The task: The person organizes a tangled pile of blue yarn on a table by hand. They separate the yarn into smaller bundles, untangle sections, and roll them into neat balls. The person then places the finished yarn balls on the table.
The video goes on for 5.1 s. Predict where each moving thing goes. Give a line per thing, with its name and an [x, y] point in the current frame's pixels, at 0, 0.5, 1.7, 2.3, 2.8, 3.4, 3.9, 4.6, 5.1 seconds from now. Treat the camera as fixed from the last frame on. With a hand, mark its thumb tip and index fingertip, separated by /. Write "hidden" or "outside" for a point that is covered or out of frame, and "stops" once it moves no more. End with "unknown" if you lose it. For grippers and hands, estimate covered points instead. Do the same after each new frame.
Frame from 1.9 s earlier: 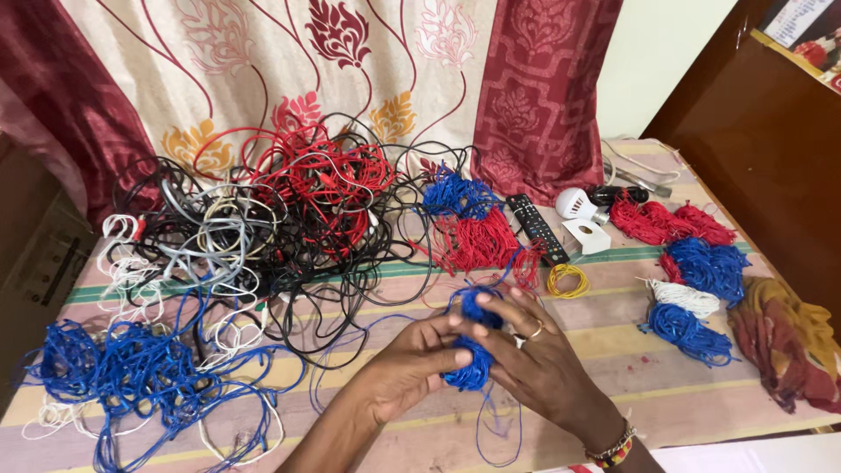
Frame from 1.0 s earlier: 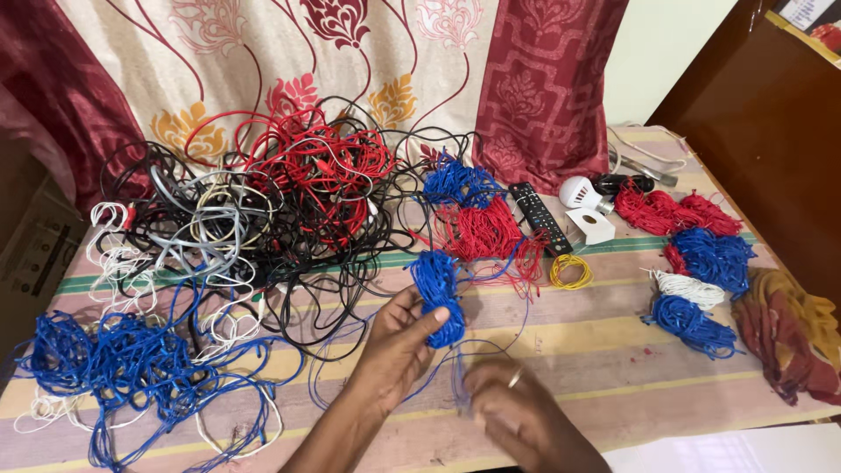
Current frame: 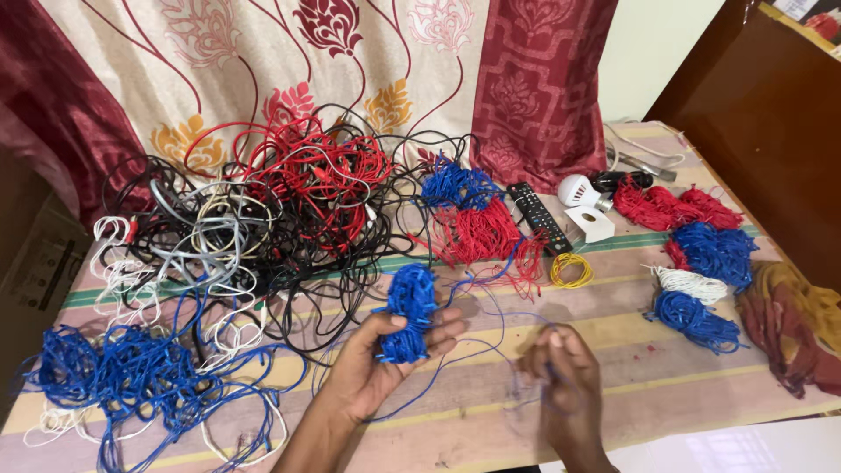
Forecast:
wound blue yarn bundle: [409, 313] [466, 334] [646, 241] stops
long thin blue strand: [486, 352] [433, 411] [436, 371] [436, 357] [418, 336] [428, 380] [460, 406] [444, 376] [456, 361]
left hand: [401, 321]/[440, 300] [465, 376]/[473, 309] [436, 377]/[434, 372] [376, 377]/[387, 380] [307, 328]/[304, 320] outside/[460, 429] [448, 472]/outside [419, 458]/[422, 466] [418, 442]/[420, 433]
right hand: [549, 343]/[534, 356] [510, 394]/[506, 350] [479, 367]/[458, 329] [501, 359]/[472, 334] [520, 377]/[521, 380] [507, 357]/[496, 391] [559, 331]/[542, 358] [534, 348]/[536, 337] [489, 175]/[477, 154]

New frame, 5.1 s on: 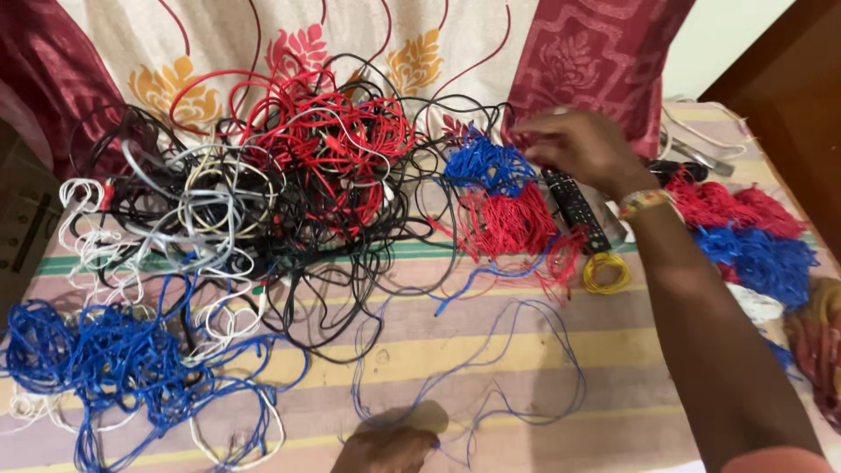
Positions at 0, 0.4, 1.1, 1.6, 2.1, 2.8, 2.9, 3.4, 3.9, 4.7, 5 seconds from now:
loose blue yarn bunch: [489, 166] [478, 167] [783, 98] outside [638, 361] stops
long thin blue strand: [470, 364] [469, 364] [471, 365] [473, 368] [470, 370] [474, 366] [474, 366] [473, 358] [451, 350] [485, 324] [486, 339]
short thick blue cord: [486, 271] [486, 271] [486, 271] [486, 271] [486, 271] [495, 266] [523, 255] [539, 354] stops
left hand: [424, 450]/[427, 441] [423, 451]/[425, 442] [422, 447]/[425, 439] [418, 449]/[425, 437] [417, 448]/[424, 435] [416, 449]/[423, 433] [417, 449]/[422, 433] [418, 446]/[425, 434] [433, 438]/[441, 451] [446, 374]/[470, 368] [432, 316]/[450, 307]
right hand: [529, 158]/[517, 132] [491, 166]/[467, 148] [710, 173]/[718, 136] [631, 344]/[609, 314] [645, 296]/[642, 279] [597, 236]/[593, 230] [626, 202]/[621, 196] [656, 376]/[635, 341] [452, 433]/[442, 417] [465, 335]/[461, 331] [461, 365]/[455, 350]

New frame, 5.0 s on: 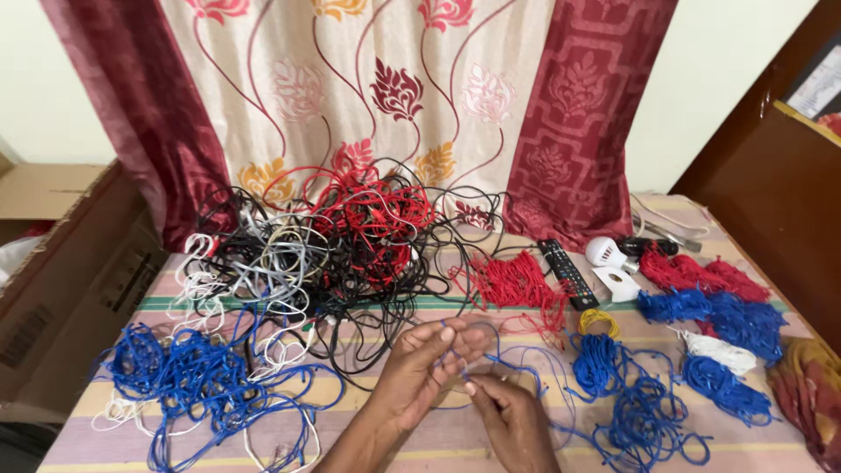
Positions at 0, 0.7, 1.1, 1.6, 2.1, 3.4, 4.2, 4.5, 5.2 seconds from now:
long thin blue strand: [493, 361] [492, 355] [473, 361] [478, 362] [477, 365] stops
left hand: [449, 334]/[463, 329] [446, 365]/[456, 357] [452, 422]/[451, 407] [454, 428]/[461, 412] [453, 431]/[457, 428] [459, 441]/[461, 442] [456, 444]/[458, 441] [461, 447]/[462, 438] [457, 451]/[460, 451]
right hand: [472, 388]/[468, 378] [455, 392]/[456, 376] [470, 403]/[470, 395] [471, 425]/[467, 412] [466, 429]/[468, 413] [472, 428]/[475, 427] [466, 431]/[471, 425] [475, 432]/[482, 448] [473, 441]/[478, 427]

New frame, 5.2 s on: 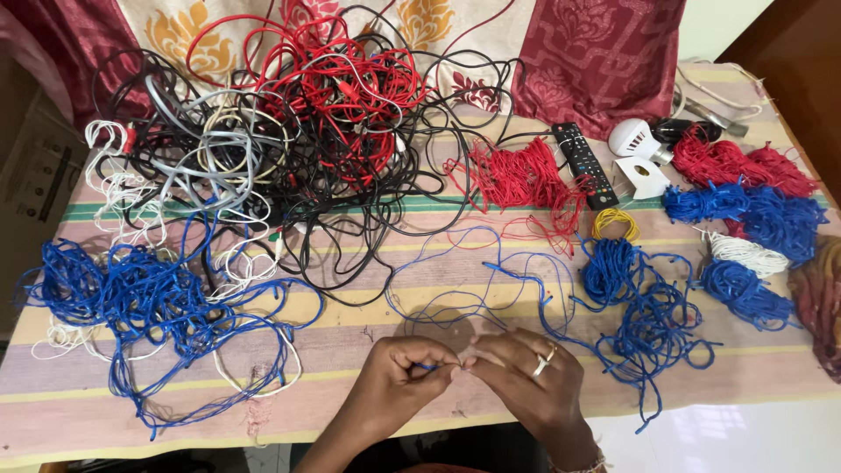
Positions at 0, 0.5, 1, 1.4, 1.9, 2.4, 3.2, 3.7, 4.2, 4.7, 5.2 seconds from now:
left hand: [451, 373]/[454, 372] [455, 376]/[456, 368] [454, 372]/[454, 369] [455, 372]/[458, 372] [457, 377]/[457, 371] [451, 369]/[453, 371] [453, 370]/[456, 370] [453, 371]/[456, 373] [455, 373]/[458, 376] [452, 404]/[454, 398] outside
right hand: [470, 371]/[476, 359] [468, 367]/[479, 372] [484, 356]/[488, 368] [477, 370]/[476, 361] [480, 361]/[489, 379] [469, 372]/[482, 360] [466, 367]/[474, 365] [477, 380]/[484, 357] [472, 379]/[473, 376] [504, 364]/[496, 357] [447, 389]/[441, 381]

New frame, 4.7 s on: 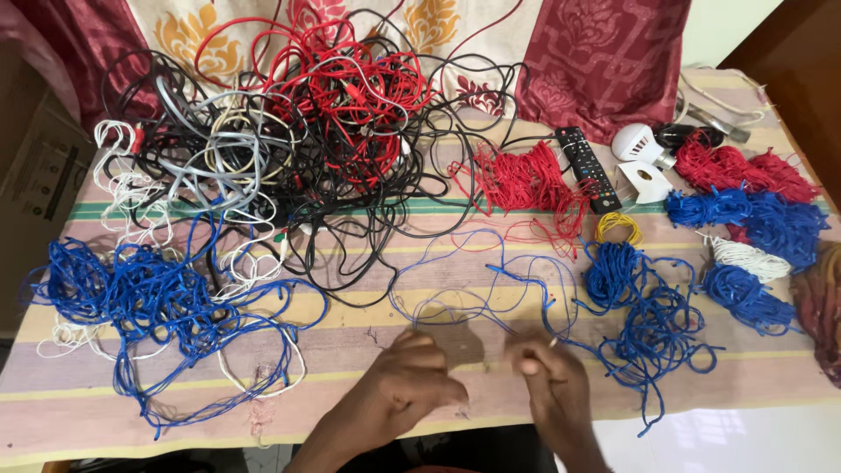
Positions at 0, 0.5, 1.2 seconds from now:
left hand: [454, 407]/[457, 400] outside [440, 381]/[455, 361]
right hand: [506, 367]/[498, 360] [449, 391]/[443, 384] [482, 373]/[468, 354]

